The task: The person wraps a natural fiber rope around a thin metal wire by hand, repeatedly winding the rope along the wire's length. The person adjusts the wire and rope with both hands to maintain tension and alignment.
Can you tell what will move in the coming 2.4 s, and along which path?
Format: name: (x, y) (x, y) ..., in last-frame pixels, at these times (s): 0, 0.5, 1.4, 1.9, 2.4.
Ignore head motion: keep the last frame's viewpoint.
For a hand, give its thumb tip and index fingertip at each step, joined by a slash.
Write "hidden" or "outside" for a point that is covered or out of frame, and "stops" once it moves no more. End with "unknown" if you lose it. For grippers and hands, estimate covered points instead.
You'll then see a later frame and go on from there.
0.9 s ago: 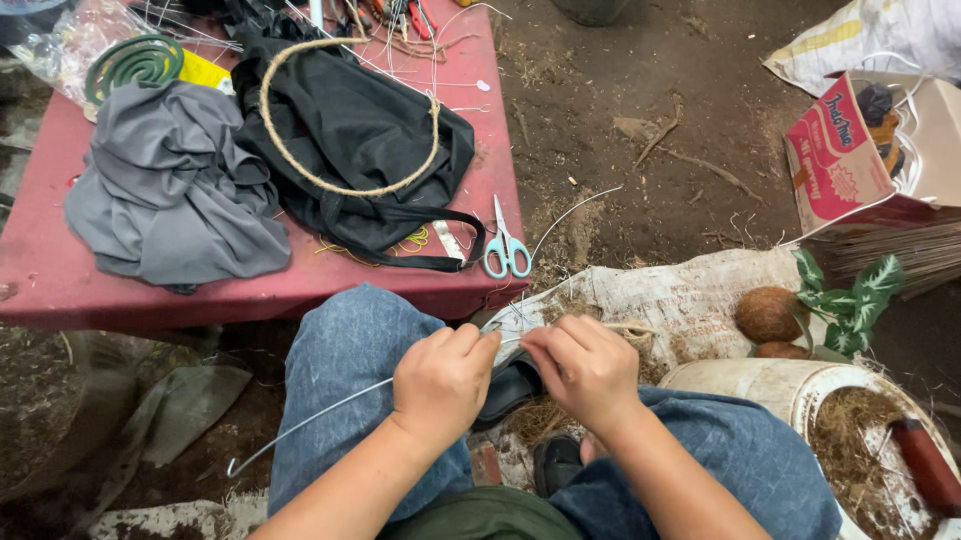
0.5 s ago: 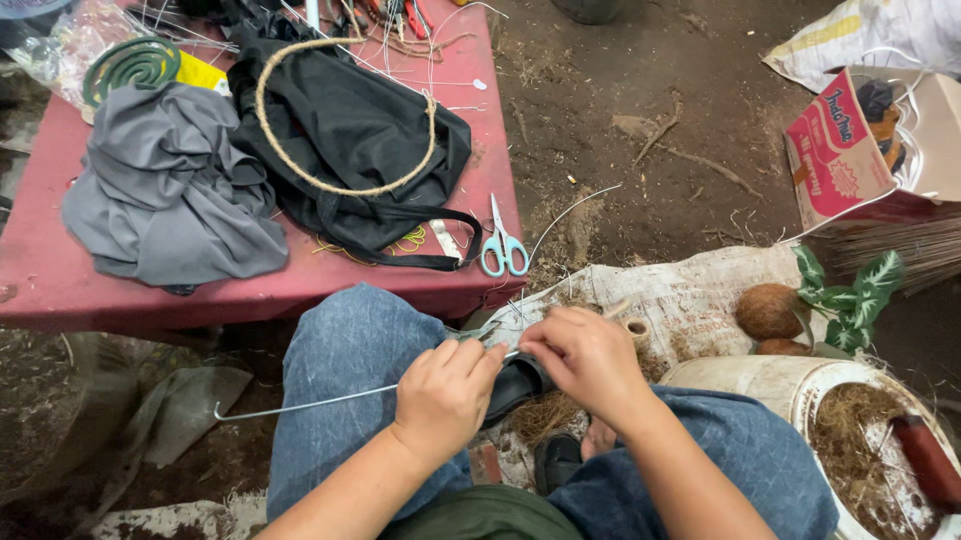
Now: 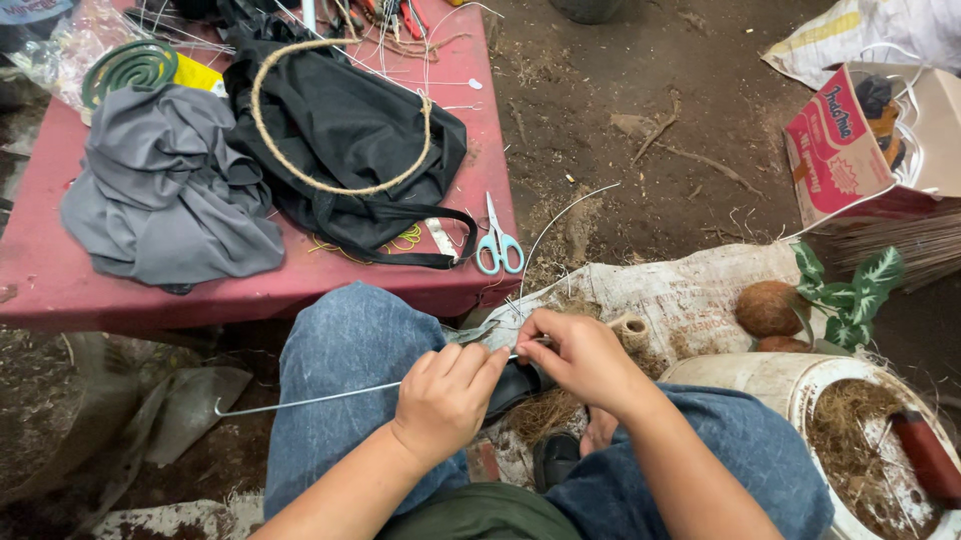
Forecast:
thin hooked metal wire partly wrapped in fiber rope: (510, 355) (493, 362) (500, 346) (498, 341) (489, 329)
left hand: (491, 377)/(505, 350) (480, 372)/(482, 367) (487, 356)/(480, 355) (481, 352)/(479, 349) (473, 347)/(472, 346)

